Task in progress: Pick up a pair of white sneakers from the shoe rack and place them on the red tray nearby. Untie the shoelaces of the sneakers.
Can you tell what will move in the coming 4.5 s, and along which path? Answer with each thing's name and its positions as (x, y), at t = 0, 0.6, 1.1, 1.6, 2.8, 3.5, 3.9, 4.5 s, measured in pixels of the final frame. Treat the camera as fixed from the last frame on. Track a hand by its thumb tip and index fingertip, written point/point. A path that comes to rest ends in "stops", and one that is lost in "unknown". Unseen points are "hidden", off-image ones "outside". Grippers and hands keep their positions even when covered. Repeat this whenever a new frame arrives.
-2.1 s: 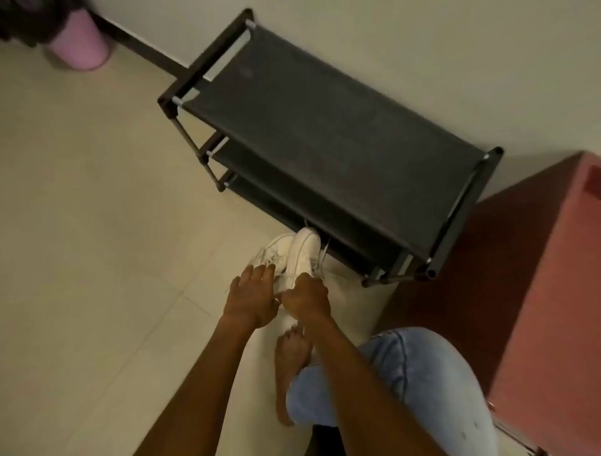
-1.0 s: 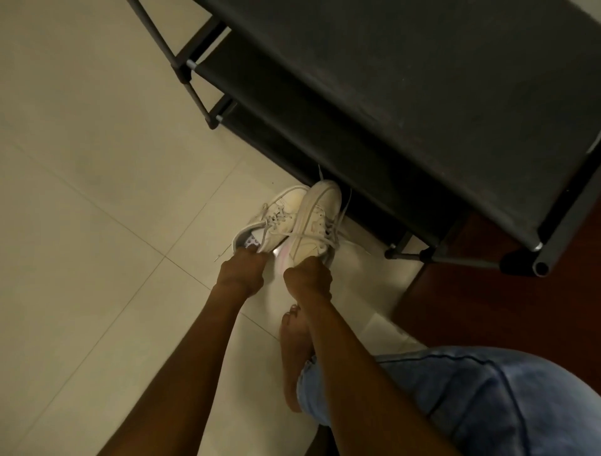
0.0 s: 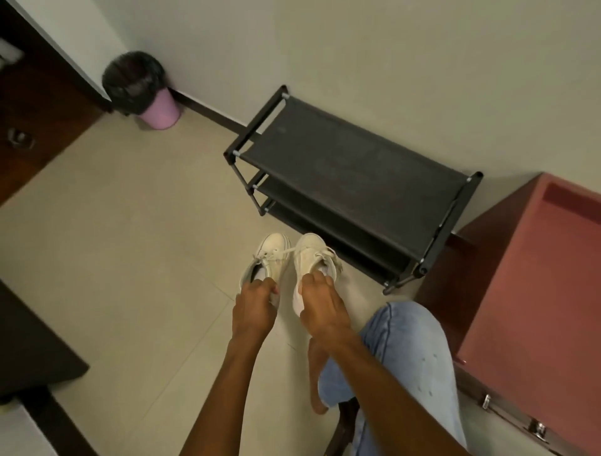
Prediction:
white sneaker: (266, 268) (323, 193) outside (578, 397) (551, 372) (548, 322) (552, 251) (542, 255)
white sneaker: (314, 270) (436, 235) outside outside outside outside outside outside
left hand: (268, 299)/(274, 292) (322, 281)/(336, 257) outside (578, 453)/(596, 442) outside/(561, 451) (527, 399)/(556, 394) (541, 308)/(564, 299) (597, 444)/(596, 412)
right hand: (303, 308)/(303, 281) (423, 327)/(414, 293) outside outside outside outside outside outside

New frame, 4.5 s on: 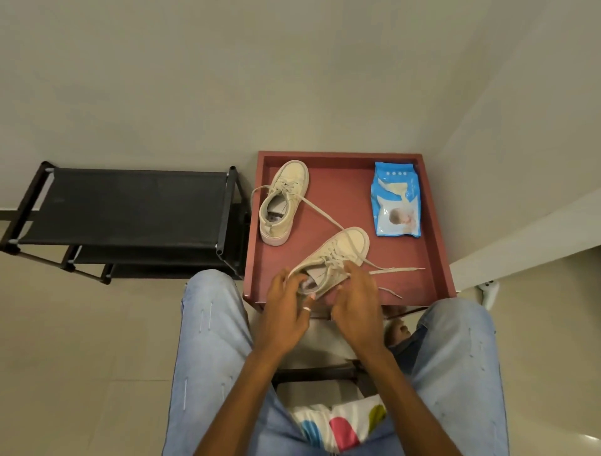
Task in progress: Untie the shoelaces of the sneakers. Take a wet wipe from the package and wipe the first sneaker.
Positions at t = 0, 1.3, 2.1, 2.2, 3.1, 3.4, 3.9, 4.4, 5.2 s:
white sneaker: (329, 263) (338, 270) (336, 286) (333, 284) (323, 255) (323, 252) (324, 248) (325, 253) (319, 264)
white wet wipe: hidden hidden hidden hidden hidden hidden (389, 192) (424, 156) (347, 243)
left hand: (311, 294)/(308, 276) (288, 288)/(294, 276) (287, 302)/(290, 296) (286, 300)/(288, 295) (299, 262)/(295, 251) (298, 256)/(294, 242) (295, 252)/(292, 236) (301, 256)/(296, 239) (299, 262)/(291, 244)
right hand: (344, 291)/(345, 262) (371, 172)/(374, 160) (330, 168)/(330, 154) (325, 172)/(323, 153) (405, 206)/(402, 197) (404, 191)/(396, 185) (393, 221)/(396, 203) (431, 156)/(429, 162) (358, 235)/(343, 241)

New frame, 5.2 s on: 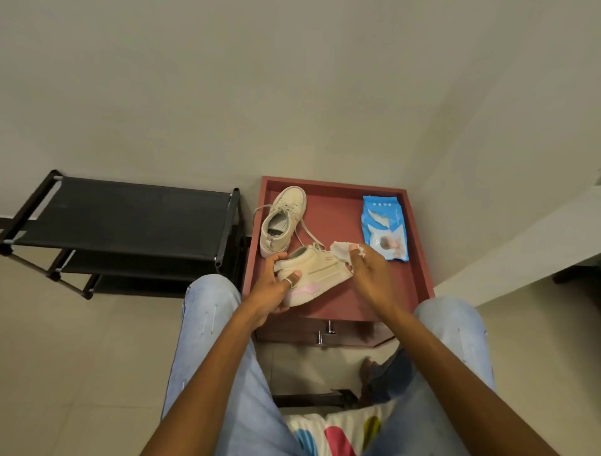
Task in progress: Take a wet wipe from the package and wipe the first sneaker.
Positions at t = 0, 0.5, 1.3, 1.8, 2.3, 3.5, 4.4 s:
white sneaker: (317, 275) (321, 266) stops
white wet wipe: (346, 252) (313, 242) (320, 245) (286, 260) (313, 246) (336, 257) (314, 249)
left hand: (299, 271)/(292, 255) (279, 236)/(303, 248) (258, 233)/(293, 247) (253, 235)/(292, 247) (253, 234)/(293, 251) (261, 233)/(292, 258) (262, 233)/(292, 255)
right hand: (355, 246)/(342, 250) (314, 260)/(307, 235) (323, 267)/(311, 242) (286, 295)/(274, 265) (321, 265)/(312, 240) (349, 276)/(335, 254) (310, 278)/(303, 247)

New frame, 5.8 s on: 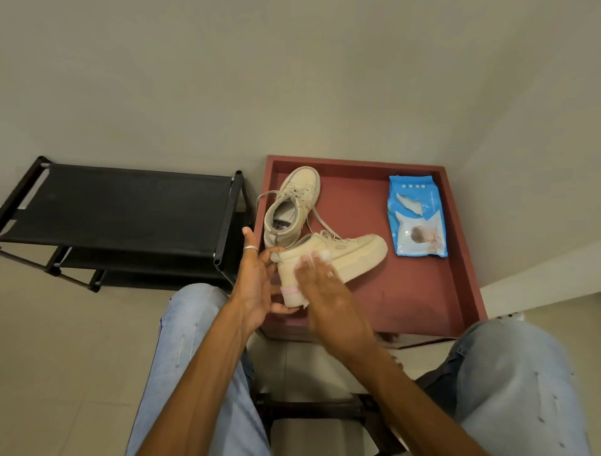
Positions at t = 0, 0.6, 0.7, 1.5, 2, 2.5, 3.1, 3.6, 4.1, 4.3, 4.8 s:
white sneaker: (329, 265) (327, 269) (326, 270) (324, 267) (323, 269) (325, 271) (333, 277) stops
white wet wipe: (317, 259) (327, 264) (352, 252) (342, 244) (347, 256) (341, 258) (368, 259) (374, 264) (368, 256) (356, 256) (364, 278)
left hand: (246, 228)/(294, 251) (279, 227)/(296, 248) (281, 227)/(293, 247) (285, 225)/(293, 241) (302, 248)/(290, 255) (307, 262)/(289, 259) (314, 280)/(293, 269) (312, 282)/(291, 271) stops
right hand: (313, 299)/(300, 267) (340, 298)/(321, 266) (361, 290)/(347, 256) (361, 272)/(350, 235) (369, 289)/(354, 254) (353, 301)/(334, 264) (376, 278)/(357, 254) (389, 288)/(373, 261) (385, 270)/(371, 252) (371, 277)/(353, 263) (376, 288)/(361, 271)

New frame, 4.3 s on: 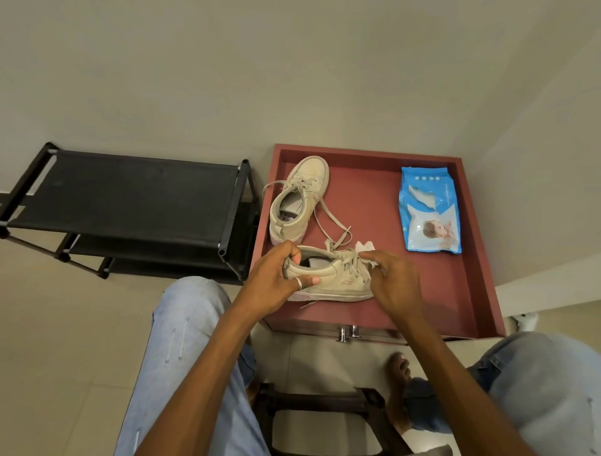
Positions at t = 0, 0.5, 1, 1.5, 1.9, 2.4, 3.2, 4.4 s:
white sneaker: (336, 275) (337, 274) (337, 275) (337, 275) (338, 272) (332, 262) (328, 255) (326, 259)
white wet wipe: (365, 251) (373, 274) (392, 260) (393, 262) (385, 282) (275, 298) (299, 275) (286, 304)
left hand: (316, 279)/(296, 268) (316, 280)/(297, 268) (316, 281)/(297, 268) (315, 278)/(298, 268) (318, 265)/(301, 258) (302, 244)/(302, 254) (296, 255)/(293, 255) (303, 249)/(294, 254)
right hand: (380, 273)/(362, 258) (385, 284)/(370, 266) (405, 279)/(394, 261) (399, 275)/(392, 255) (388, 305)/(387, 272) (277, 331)/(265, 303) (303, 295)/(297, 267) (297, 317)/(283, 292)

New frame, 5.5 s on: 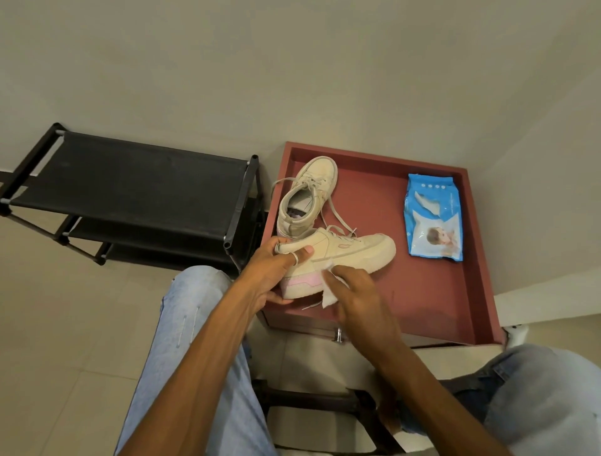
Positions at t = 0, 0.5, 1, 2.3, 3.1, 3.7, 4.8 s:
white sneaker: (334, 260) (335, 261) (336, 264) (337, 264) (336, 261) (347, 254) (352, 265)
white wet wipe: (330, 288) (328, 288) (349, 280) (393, 237) (387, 249) (307, 270) (319, 276)
left hand: (311, 250)/(300, 249) (310, 253)/(299, 249) (311, 253)/(300, 250) (313, 256)/(302, 251) (312, 246)/(303, 250) (321, 237)/(328, 241) (335, 246)/(328, 262)
right hand: (340, 298)/(332, 272) (335, 301)/(328, 273) (353, 296)/(352, 269) (394, 234)/(389, 238) (387, 261)/(386, 253) (314, 286)/(310, 269) (331, 279)/(334, 265)

